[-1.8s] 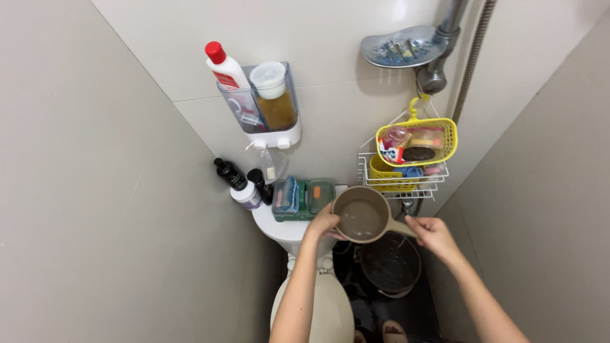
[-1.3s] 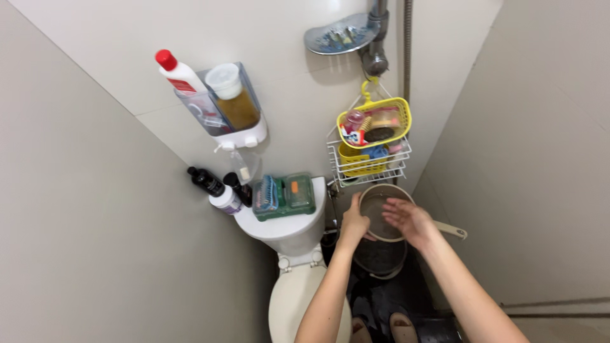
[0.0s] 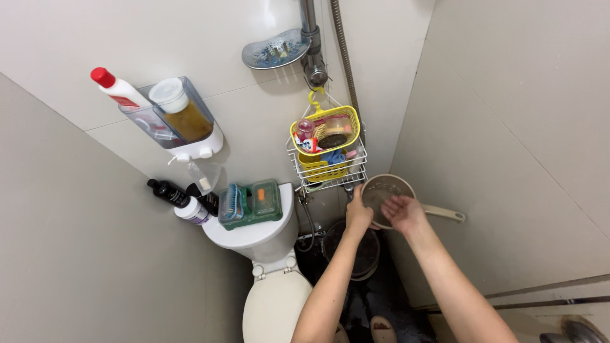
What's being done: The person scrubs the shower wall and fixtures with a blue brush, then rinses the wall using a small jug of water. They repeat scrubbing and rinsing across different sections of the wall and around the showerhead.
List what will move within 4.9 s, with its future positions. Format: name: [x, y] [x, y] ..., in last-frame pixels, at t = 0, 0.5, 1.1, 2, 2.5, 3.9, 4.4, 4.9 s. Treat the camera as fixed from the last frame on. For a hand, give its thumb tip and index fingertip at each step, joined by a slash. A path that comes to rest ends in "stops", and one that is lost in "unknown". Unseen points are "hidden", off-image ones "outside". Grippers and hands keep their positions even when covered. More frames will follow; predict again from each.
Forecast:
beige plastic water dipper: [388, 201] [397, 213] [390, 206] [383, 215] [385, 219] [389, 214] [380, 217] [387, 221]
left hand: [367, 212]/[366, 185] [374, 217]/[376, 192] [368, 215]/[370, 188] [363, 225]/[359, 197] [363, 226]/[363, 199] [366, 221]/[364, 194] [362, 227]/[358, 200] [367, 227]/[366, 204]
right hand: [400, 197]/[391, 197] [437, 137]/[420, 123] [400, 203]/[388, 203] [425, 94]/[397, 93] [391, 212]/[381, 212] [392, 202]/[379, 199] [401, 187]/[390, 186] [401, 172]/[383, 171]

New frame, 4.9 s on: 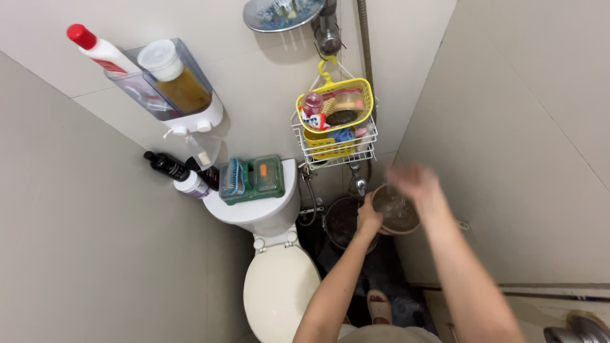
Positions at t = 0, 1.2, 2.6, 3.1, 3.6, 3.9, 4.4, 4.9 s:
beige plastic water dipper: [396, 209] [389, 225] [408, 250] [397, 234] [413, 222] [425, 256] [398, 239] [379, 205]
left hand: [374, 215]/[374, 191] [352, 215]/[355, 209] [306, 260]/[308, 250] [323, 260]/[323, 252] [318, 269]/[321, 258] [318, 257]/[322, 252] [325, 204]/[324, 201] [327, 177]/[318, 173]
right hand: [413, 158]/[393, 157] [410, 232]/[416, 233] [417, 256]/[417, 260] [402, 233]/[403, 235] [425, 228]/[428, 234] [436, 262]/[441, 271] [414, 251]/[414, 256] [404, 220]/[405, 224]

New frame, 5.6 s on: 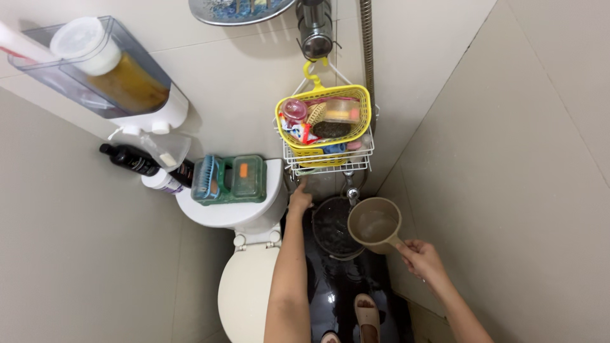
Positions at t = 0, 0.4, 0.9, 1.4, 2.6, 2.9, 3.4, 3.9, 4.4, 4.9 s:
beige plastic water dipper: [375, 224] [383, 226] [342, 211] [383, 250] [394, 273] [377, 270] [366, 224] [359, 210] stops
left hand: [308, 196]/[304, 177] [280, 227]/[283, 232] [314, 196]/[319, 196] [289, 187]/[294, 186] [273, 219]/[273, 216] [273, 239]/[276, 233] [317, 216]/[318, 210] [354, 202]/[362, 200] [352, 196]/[354, 195] [350, 193]/[349, 189]
right hand: [398, 243]/[400, 245] [404, 244]/[406, 246] [345, 238]/[353, 235] [399, 262]/[402, 272] [409, 279]/[404, 285] [389, 281]/[385, 287] [372, 239]/[366, 240] [368, 232]/[363, 231] stops

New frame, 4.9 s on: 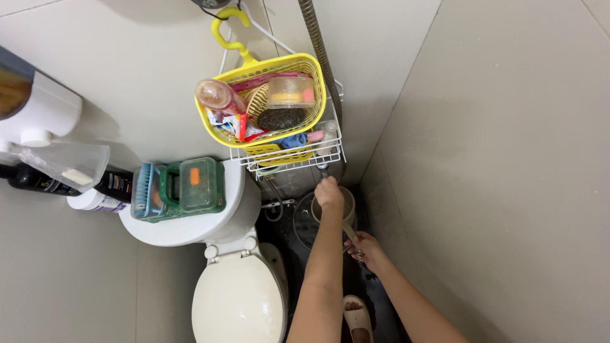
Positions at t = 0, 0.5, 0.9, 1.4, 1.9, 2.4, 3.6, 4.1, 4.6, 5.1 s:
beige plastic water dipper: [340, 207] [342, 208] [342, 207] [343, 207] [342, 209] [343, 208] [351, 222] [368, 273] [385, 305] [375, 306]
chrome faucet knob: [327, 182] [328, 181] [327, 184] [328, 182] [327, 182] [325, 179] [335, 194] stops
left hand: [333, 188]/[331, 184] [333, 182]/[333, 183] [332, 189]/[325, 177] [334, 192]/[325, 178] [332, 193]/[323, 176] [332, 189]/[328, 181] [332, 229]/[317, 216] [346, 281]/[341, 255] [357, 312]/[355, 280] [353, 321]/[346, 289]
right hand: [354, 235]/[348, 234] [354, 235]/[348, 234] [354, 239]/[348, 237] [355, 239]/[349, 237] [355, 240]/[348, 238] [354, 238]/[348, 236] [372, 264]/[364, 259] [397, 283]/[394, 275] [392, 277]/[378, 270] [433, 231]/[415, 221]

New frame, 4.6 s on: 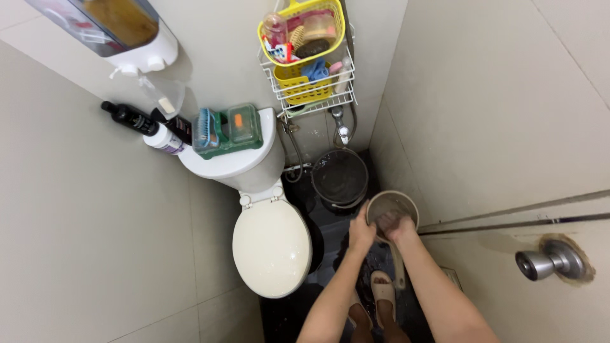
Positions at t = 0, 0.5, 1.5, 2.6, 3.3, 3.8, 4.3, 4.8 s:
beige plastic water dipper: [392, 215] [384, 226] [387, 228] [399, 259] [383, 238] [364, 212] [357, 205] [316, 201]
left hand: [369, 223]/[366, 199] [366, 238]/[360, 216] [372, 240]/[361, 219] [346, 257]/[345, 251] [336, 255]/[335, 247] [315, 236]/[315, 228] [293, 236]/[295, 226] [259, 253]/[252, 244]
right hand: [398, 205]/[386, 202] [427, 150]/[412, 145] [416, 179]/[417, 179] [401, 266]/[405, 270] [394, 245]/[399, 254] [357, 217]/[361, 211] [367, 208]/[370, 212] [310, 212]/[312, 208]

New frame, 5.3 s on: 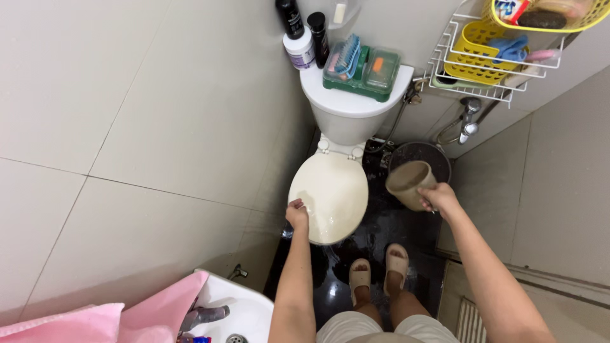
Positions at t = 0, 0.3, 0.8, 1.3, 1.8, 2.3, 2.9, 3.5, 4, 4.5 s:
beige plastic water dipper: [411, 184] [406, 172] [412, 155] [448, 171] [436, 168] [424, 175] [416, 152] [409, 54] [391, 50] [391, 44]
blue scrub brush: [349, 56] [349, 56] [349, 56] [349, 56] [336, 55] [323, 45] [331, 67] [328, 64] [349, 63] [359, 44]
left hand: [302, 204]/[299, 196] [318, 196]/[316, 189] [323, 166]/[325, 161] [335, 80]/[317, 67] [328, 76]/[312, 71] [307, 71]/[307, 78] [322, 94]/[323, 96] [321, 94]/[321, 94] [340, 90]/[342, 92] [349, 72]/[350, 77]
right hand: [416, 186]/[419, 196] [390, 187]/[393, 178] [421, 157]/[421, 166] [450, 178]/[447, 182] [435, 188]/[438, 180] [422, 183]/[424, 184] [443, 184]/[432, 184] [446, 107]/[431, 104] [410, 93]/[401, 89] [397, 93]/[391, 87]

